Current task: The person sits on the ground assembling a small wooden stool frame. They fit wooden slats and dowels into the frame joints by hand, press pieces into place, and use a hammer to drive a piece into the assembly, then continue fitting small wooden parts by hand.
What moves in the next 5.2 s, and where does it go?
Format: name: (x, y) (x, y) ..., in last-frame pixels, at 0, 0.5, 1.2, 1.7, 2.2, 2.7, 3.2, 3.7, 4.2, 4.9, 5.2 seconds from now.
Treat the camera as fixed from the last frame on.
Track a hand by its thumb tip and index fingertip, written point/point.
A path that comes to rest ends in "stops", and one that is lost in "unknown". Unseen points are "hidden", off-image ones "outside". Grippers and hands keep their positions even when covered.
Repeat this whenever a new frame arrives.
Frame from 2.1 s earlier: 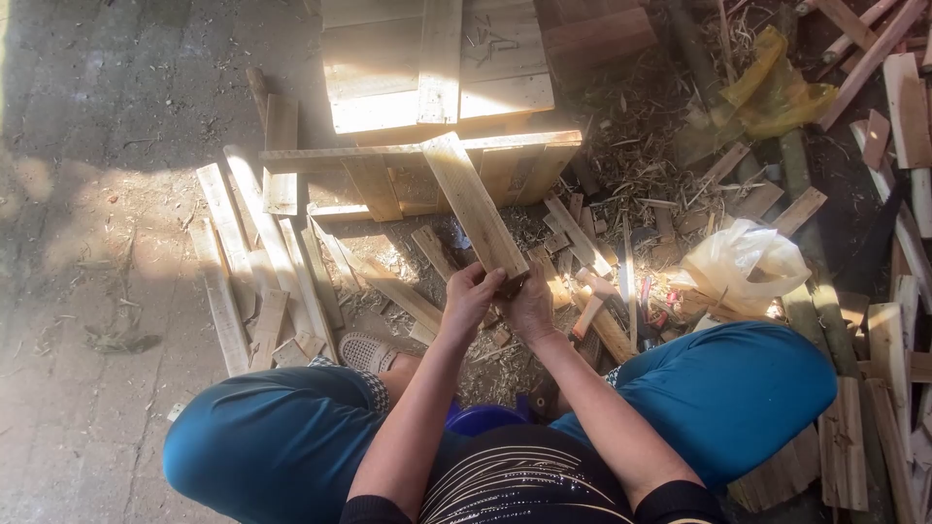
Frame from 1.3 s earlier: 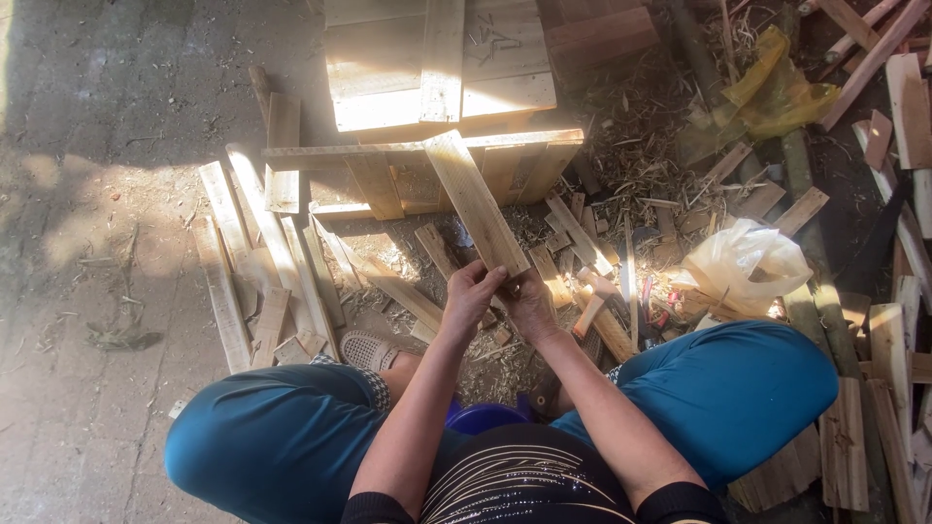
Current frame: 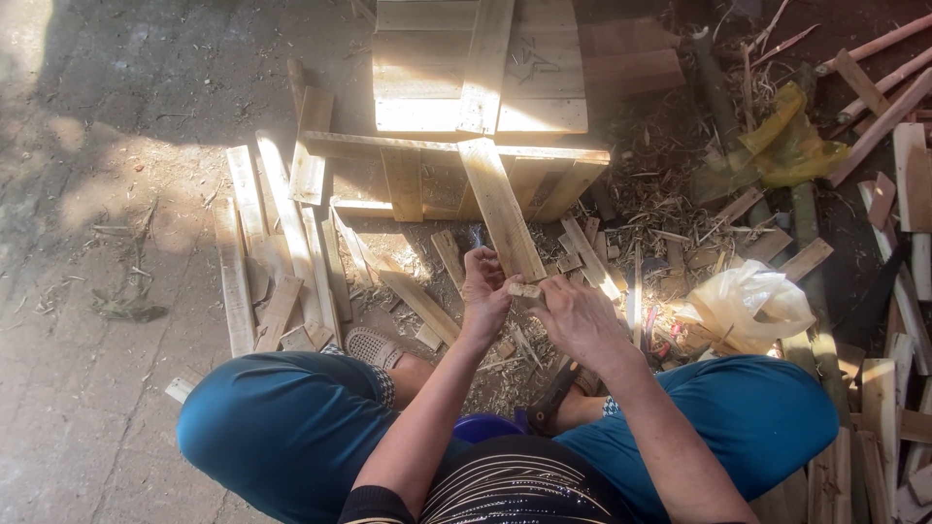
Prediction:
wooden stool frame: (460, 180) (465, 183) (464, 180) (464, 181) (465, 182) (468, 181) (469, 185) (469, 184) (470, 185) (478, 183) (481, 184)
left hand: (524, 275)/(495, 252) (532, 285)/(526, 269) (544, 302)/(525, 272) (523, 288)/(526, 274) (519, 287)/(526, 266) (518, 282)/(493, 240) (519, 291)/(519, 266) (522, 287)/(516, 287) (520, 288)/(518, 295) stops
right hand: (536, 304)/(544, 304) (539, 312)/(548, 309) (538, 314)/(533, 308) (511, 315)/(511, 301) (513, 314)/(516, 307) (511, 315)/(514, 301) (515, 312)/(516, 307) (516, 312)/(516, 302) (515, 309)/(518, 299) stops

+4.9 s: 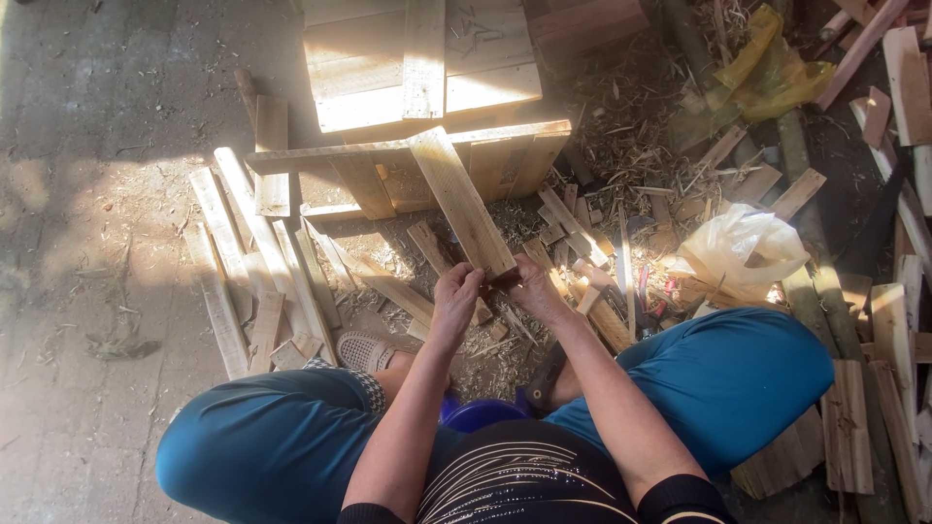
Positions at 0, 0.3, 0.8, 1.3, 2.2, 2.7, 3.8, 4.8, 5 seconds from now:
narrow wooden slat: (504, 279) (506, 280) (503, 282) (483, 285) (482, 286) (483, 285) (485, 293) (536, 287) (562, 279)
left hand: (482, 271)/(490, 274) (483, 273)/(491, 275) (481, 274)/(489, 278) (471, 263)/(481, 269) (464, 270)/(470, 268) (462, 270)/(470, 263) (452, 269)/(438, 236) (452, 267)/(435, 242) (449, 265)/(445, 248)
right hand: (494, 288)/(492, 284) (491, 286)/(489, 278) (495, 286)/(490, 279) (475, 294)/(466, 285) (468, 293)/(467, 286) (471, 294)/(467, 285) (513, 272)/(493, 284) (534, 281)/(504, 269) (545, 274)/(522, 260)

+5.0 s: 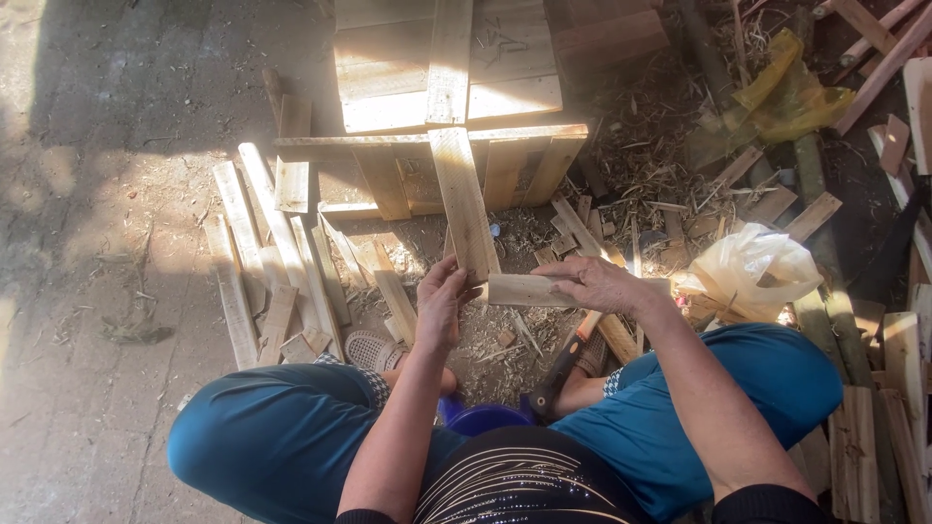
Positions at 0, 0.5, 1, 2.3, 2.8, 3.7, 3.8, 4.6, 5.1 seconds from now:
narrow wooden slat: (574, 291) (581, 283) (569, 281) (561, 272) (566, 272) (520, 283) (520, 269) (528, 259) (526, 282)
left hand: (463, 270)/(460, 253) (465, 269)/(461, 255) (469, 270)/(466, 256) (469, 274)/(468, 256) (470, 271)/(470, 255) (469, 273)/(467, 249) (469, 279)/(463, 245) (387, 192)/(353, 175) (384, 180)/(369, 174)
right hand: (558, 284)/(536, 269) (560, 284)/(545, 268) (541, 291)/(528, 267) (528, 280)/(514, 262) (537, 277)/(524, 268) (524, 288)/(512, 272) (531, 283)/(519, 267) (526, 269)/(529, 254) (493, 262)/(507, 249)

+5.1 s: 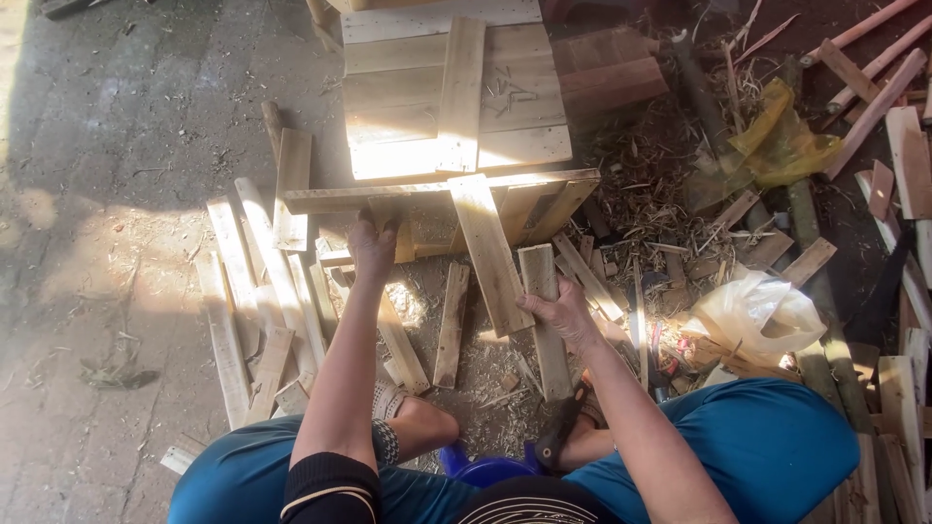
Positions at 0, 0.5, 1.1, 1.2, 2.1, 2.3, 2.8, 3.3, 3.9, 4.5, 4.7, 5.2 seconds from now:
wooden stool frame: (451, 215) (457, 213) (431, 197) (437, 191) (468, 188) (443, 179) (438, 175) (438, 178) (438, 173) stops
narrow wooden slat: (545, 323) (576, 321) (567, 337) (561, 339) (568, 340) (549, 331) (547, 327) (567, 319) (560, 324) (555, 329) (551, 331) (543, 333)
left hand: (398, 218)/(382, 211) (416, 201)/(412, 202) (482, 160)/(478, 158) (484, 160)/(479, 150) (463, 160)/(457, 170) (428, 151)/(423, 167) (528, 232)/(489, 206) (559, 264)/(530, 262) (560, 265)/(528, 261) (556, 263)/(523, 258) stops
right hand: (512, 303)/(523, 288) (551, 307)/(559, 284) (551, 309)/(551, 291) (545, 308)/(544, 293) (562, 299)/(560, 292) (544, 295)/(543, 288) (542, 294)/(540, 286) (578, 283)/(575, 286) (547, 305)/(555, 293) (530, 328)/(558, 319) (525, 330)/(556, 318) (520, 337)/(549, 324)

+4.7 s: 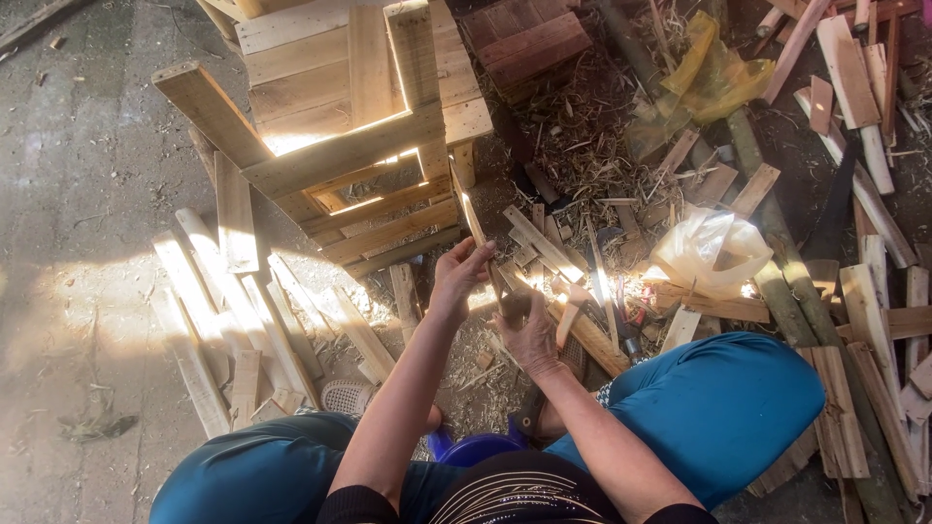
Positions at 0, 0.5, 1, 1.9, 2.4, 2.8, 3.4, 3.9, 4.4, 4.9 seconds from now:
narrow wooden slat: (515, 309) (508, 312) (504, 313) (501, 305) (503, 303) (505, 301) (498, 302) (493, 302) (482, 298) (489, 298)
left hand: (497, 241)/(472, 242) (497, 242)/(471, 244) (501, 243)/(472, 244) (500, 254)/(478, 254) (521, 325)/(500, 289) (521, 318)/(497, 284) (516, 314)/(492, 292) (510, 311)/(486, 296) (498, 301)/(473, 293) (504, 303)/(488, 296)
right hand: (489, 312)/(519, 294) (486, 319)/(513, 302) (478, 318)/(505, 305) (479, 311)/(505, 279) (486, 309)/(506, 276) (489, 311)/(502, 277) (507, 279)/(501, 263) (492, 269)/(489, 275) (505, 268)/(499, 279) (503, 270)/(504, 280)

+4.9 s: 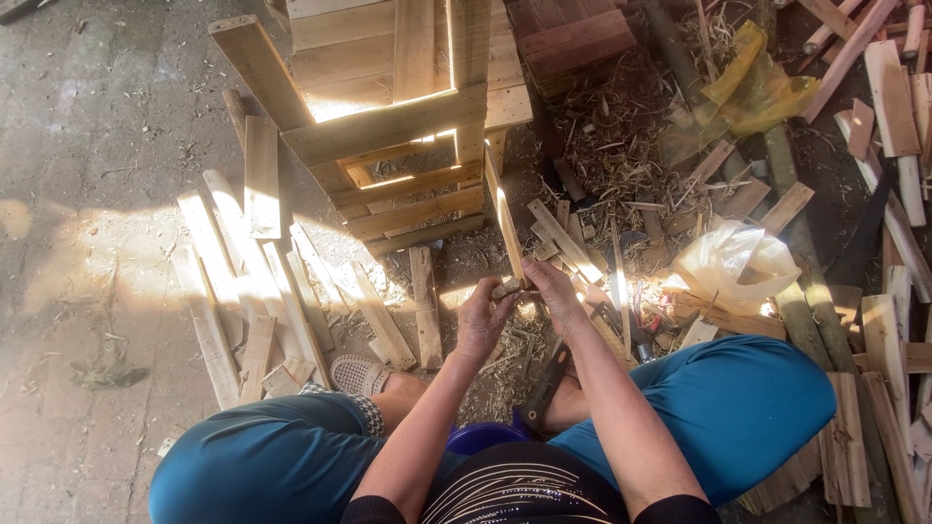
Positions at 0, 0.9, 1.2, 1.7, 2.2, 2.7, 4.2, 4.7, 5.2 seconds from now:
wooden stool frame: (400, 148) (405, 147) (406, 145) (402, 147) (405, 146) (411, 146) (441, 146) stops
narrow wooden slat: (507, 290) (513, 285) (511, 286) (506, 286) (505, 285) (507, 282) (519, 281) (521, 275) (512, 282)
left hand: (522, 296)/(506, 288) (521, 296)/(521, 278) (521, 295)/(520, 279) (525, 297)/(518, 282) (525, 295)/(518, 281) (514, 289)/(506, 263) (457, 230)/(440, 180) (451, 78)/(385, 5) (471, 68)/(421, 75)
right hand: (523, 263)/(522, 274) (513, 259)/(512, 269) (512, 257)/(509, 266) (513, 263)/(510, 265) (512, 259)/(506, 263) (528, 249)/(520, 251) (499, 275)/(523, 250) (509, 280)/(524, 244) (496, 287)/(516, 249)

